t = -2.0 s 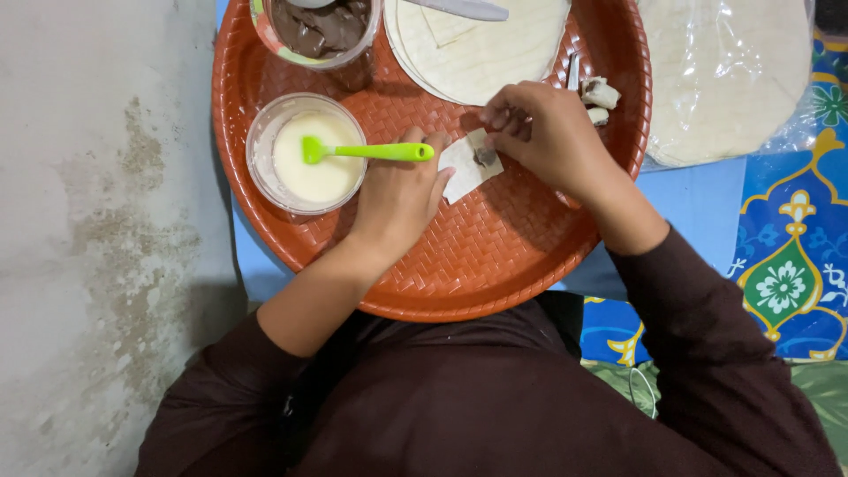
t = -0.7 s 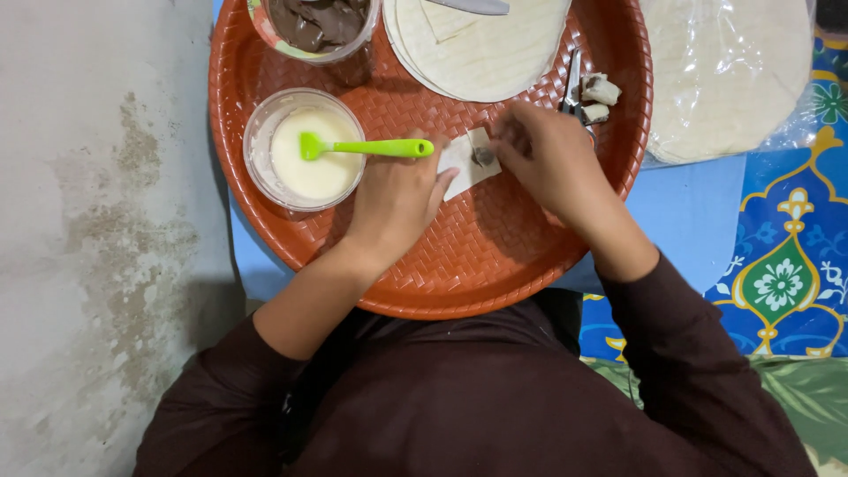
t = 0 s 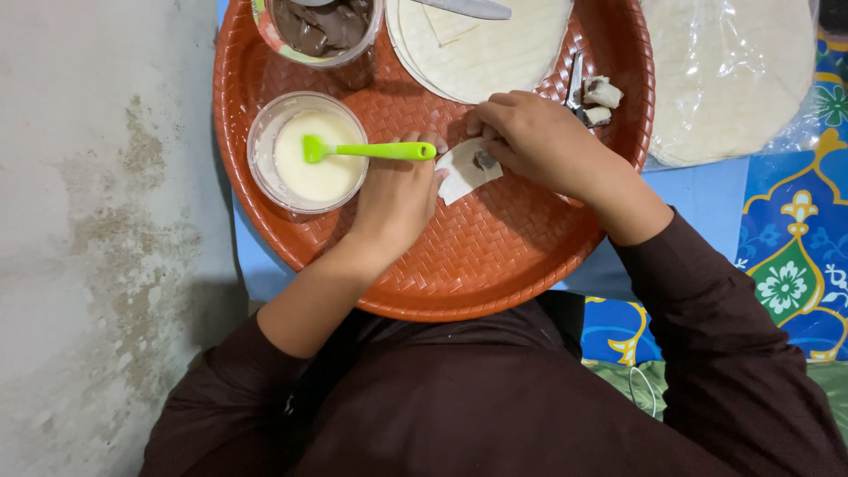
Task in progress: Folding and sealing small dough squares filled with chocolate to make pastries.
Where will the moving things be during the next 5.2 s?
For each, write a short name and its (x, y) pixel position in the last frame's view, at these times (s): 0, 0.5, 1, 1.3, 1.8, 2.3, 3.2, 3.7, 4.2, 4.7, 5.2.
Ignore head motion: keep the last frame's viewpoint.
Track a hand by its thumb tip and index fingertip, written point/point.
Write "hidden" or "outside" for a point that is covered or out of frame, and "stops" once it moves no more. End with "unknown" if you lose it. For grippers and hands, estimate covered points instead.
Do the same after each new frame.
left hand: (441, 171)/(436, 148) (437, 177)/(447, 162) (426, 184)/(443, 170) (421, 188)/(438, 180) (423, 187)/(439, 180) (439, 190)/(462, 177) (445, 195)/(473, 169) (470, 194)/(474, 170) (461, 177)/(472, 172) (468, 170)/(470, 164) (459, 178)/(462, 162)
right hand: (492, 142)/(479, 129) (497, 145)/(490, 152) (496, 152)/(493, 162) (498, 158)/(493, 162) (502, 159)/(494, 164) (499, 160)/(499, 168) (503, 165)/(504, 172) (496, 166)/(505, 158) (497, 178)/(503, 161) (487, 159)/(500, 154) (488, 159)/(497, 152)

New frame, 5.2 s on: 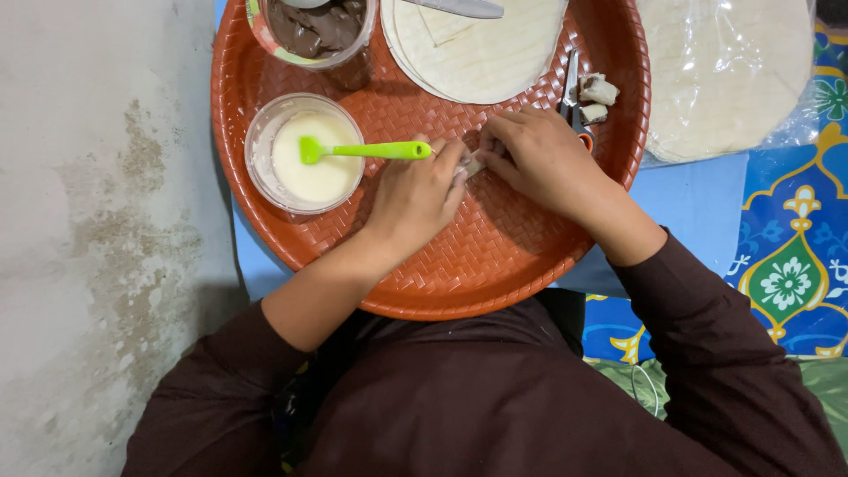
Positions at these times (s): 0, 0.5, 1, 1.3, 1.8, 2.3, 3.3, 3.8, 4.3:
left hand: (457, 178)/(460, 162) (419, 186)/(437, 151) (441, 211)/(464, 175) (447, 211)/(463, 178) (443, 203)/(464, 169) (457, 191)/(460, 167) (453, 194)/(451, 172) (449, 188)/(451, 178) (435, 180)/(460, 168)
right hand: (486, 159)/(495, 151) (488, 158)/(495, 154) (486, 198)/(497, 198) (485, 199)/(491, 186) (481, 193)/(485, 181) (480, 197)/(479, 186) (479, 152)/(472, 133) (489, 154)/(490, 141) (490, 168)/(485, 159)

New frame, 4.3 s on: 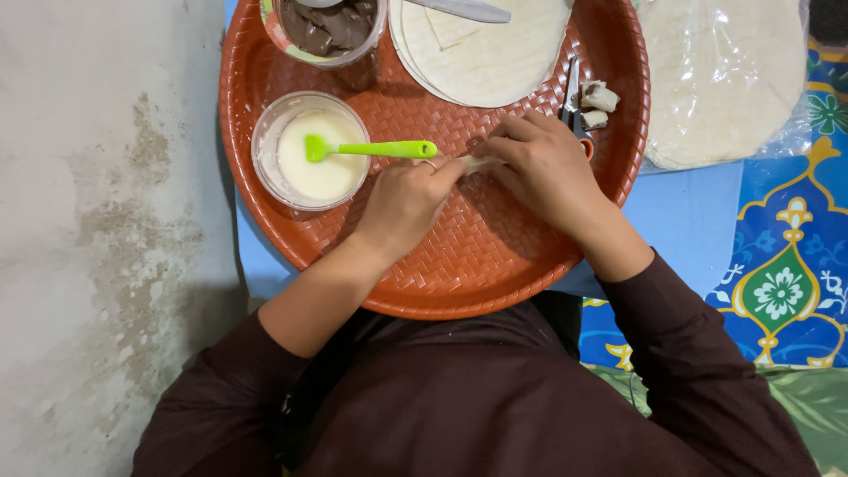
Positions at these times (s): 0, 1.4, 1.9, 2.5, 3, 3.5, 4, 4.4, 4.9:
left hand: (438, 178)/(463, 167) (443, 173)/(469, 143) (450, 170)/(463, 138) (434, 169)/(458, 155) (437, 166)/(464, 151) (451, 170)/(466, 162) (456, 171)/(473, 160) (453, 170)/(467, 164) (437, 190)/(458, 159)
right hand: (493, 167)/(489, 158) (501, 150)/(499, 157) (483, 167)/(470, 164) (480, 170)/(473, 164) (478, 171)/(479, 170) (496, 175)/(494, 162) (513, 178)/(515, 142) (481, 195)/(485, 138) (482, 200)/(496, 140)

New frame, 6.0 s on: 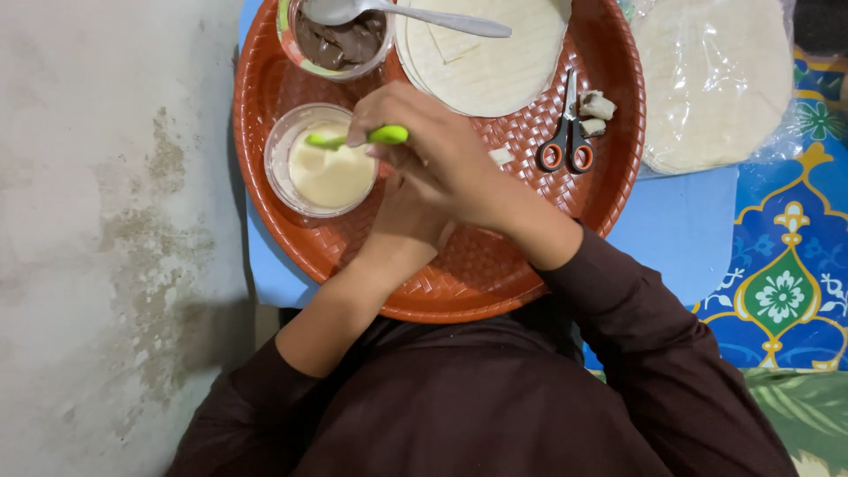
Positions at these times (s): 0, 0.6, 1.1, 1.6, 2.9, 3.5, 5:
small chocolate-filled dough wrapper: (498, 156) (488, 161) (479, 165) (490, 164) stops
green silicone pastry brush: (355, 138) (415, 143) (459, 122) (497, 117) (522, 95) (546, 112) (573, 174)
clear plastic cup of white paste: (322, 160) (362, 144) (405, 134) (419, 126) stops
left hand: (456, 201)/(462, 186) (458, 218)/(467, 198) (474, 217)/(467, 170) (473, 210)/(470, 168) (468, 212)/(468, 175) (467, 212)/(467, 176) (459, 215)/(467, 177)
right hand: (360, 154)/(359, 143) (414, 153)/(403, 141) (477, 138)/(465, 127) (511, 129)/(505, 118) (525, 85)/(558, 87) (553, 113)/(583, 107) (623, 170)/(626, 174)

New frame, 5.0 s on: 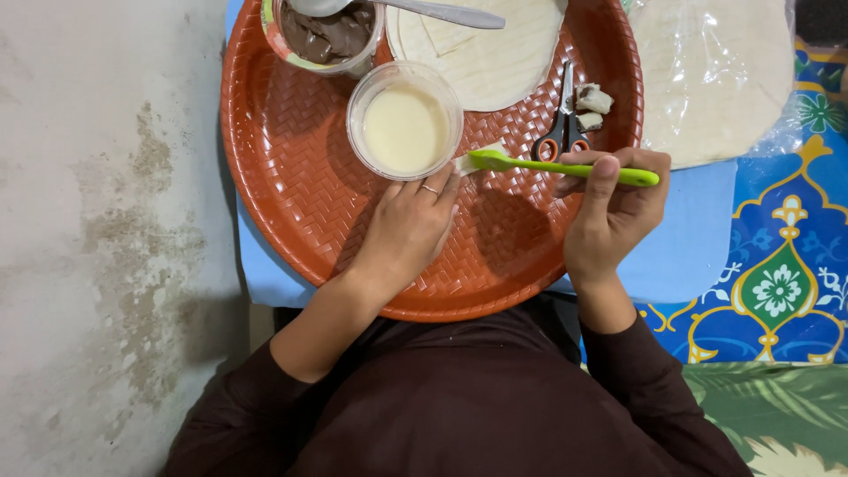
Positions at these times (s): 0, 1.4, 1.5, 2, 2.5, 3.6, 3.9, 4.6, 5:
green silicone pastry brush: (559, 167) (538, 150) (492, 136) (498, 123) (537, 108) (465, 98) stops
right hand: (610, 163)/(613, 166) (605, 156)/(612, 148) (538, 144)/(541, 136) (584, 144)/(581, 133) (645, 111)/(610, 106) (524, 145)/(523, 136) (508, 149)/(511, 150) (535, 137)/(542, 141) (510, 153)/(515, 150)

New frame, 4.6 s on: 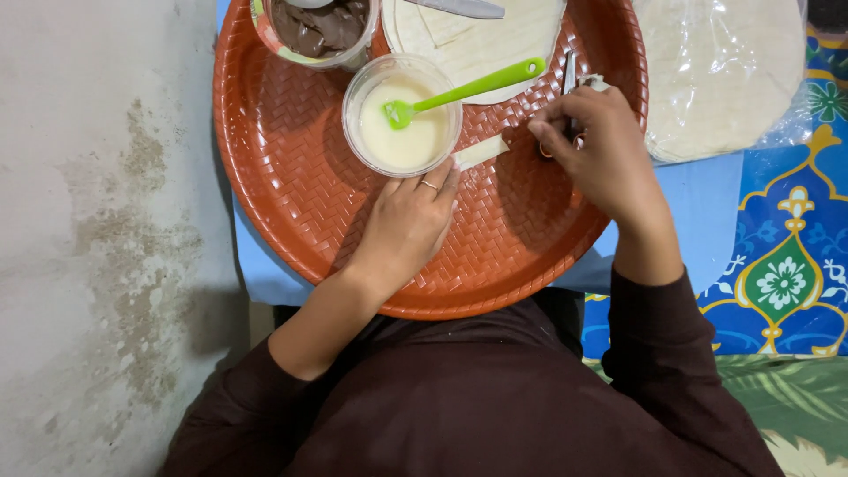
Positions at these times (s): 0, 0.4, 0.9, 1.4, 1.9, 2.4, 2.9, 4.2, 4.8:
small chocolate-filled dough wrapper: (476, 154) (475, 154) (475, 155) (478, 160) (478, 165) (479, 167) (481, 170) (483, 177) (484, 177)
left hand: (446, 206)/(453, 167) (447, 203)/(455, 170) (447, 202)/(455, 171) (450, 208)/(466, 176) (457, 216)/(465, 191) (457, 212)/(464, 190) (461, 217)/(468, 194) (464, 221)/(473, 202) (462, 224)/(474, 200)
right hand: (532, 131)/(540, 135) (507, 148)/(513, 144) (533, 132)/(529, 138) (524, 163)/(526, 155) (481, 208)/(476, 192) (481, 201)/(481, 198) (483, 204)/(485, 200) (527, 130)/(529, 125) (650, 154)/(652, 139)

